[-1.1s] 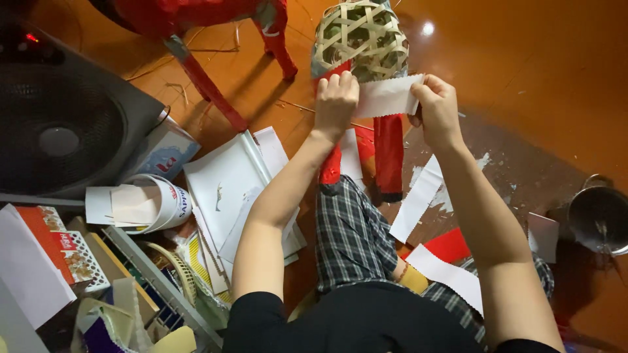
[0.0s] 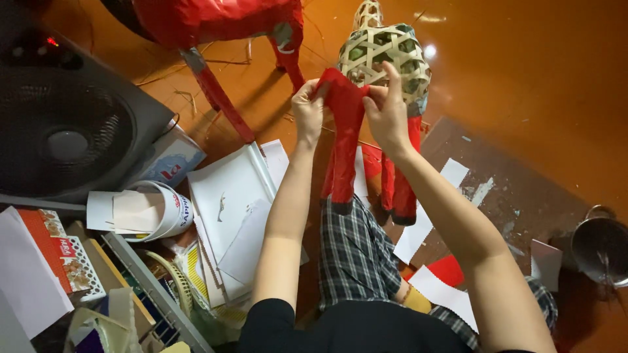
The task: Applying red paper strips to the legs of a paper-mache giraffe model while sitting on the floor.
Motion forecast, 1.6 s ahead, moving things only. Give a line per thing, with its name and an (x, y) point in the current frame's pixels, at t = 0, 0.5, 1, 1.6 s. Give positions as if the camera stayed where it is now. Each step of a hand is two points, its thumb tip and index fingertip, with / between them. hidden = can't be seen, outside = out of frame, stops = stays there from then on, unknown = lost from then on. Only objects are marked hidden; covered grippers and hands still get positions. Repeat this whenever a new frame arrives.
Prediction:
red paper strip with white back: (344, 94) (345, 104) (350, 107) (340, 93)
left hand: (327, 87)/(330, 83) (329, 79)/(329, 78) (339, 71)/(346, 78) (338, 146)/(340, 140)
right hand: (366, 102)/(383, 63) (369, 104)/(391, 64) (367, 98)/(388, 60) (329, 119)/(323, 99)

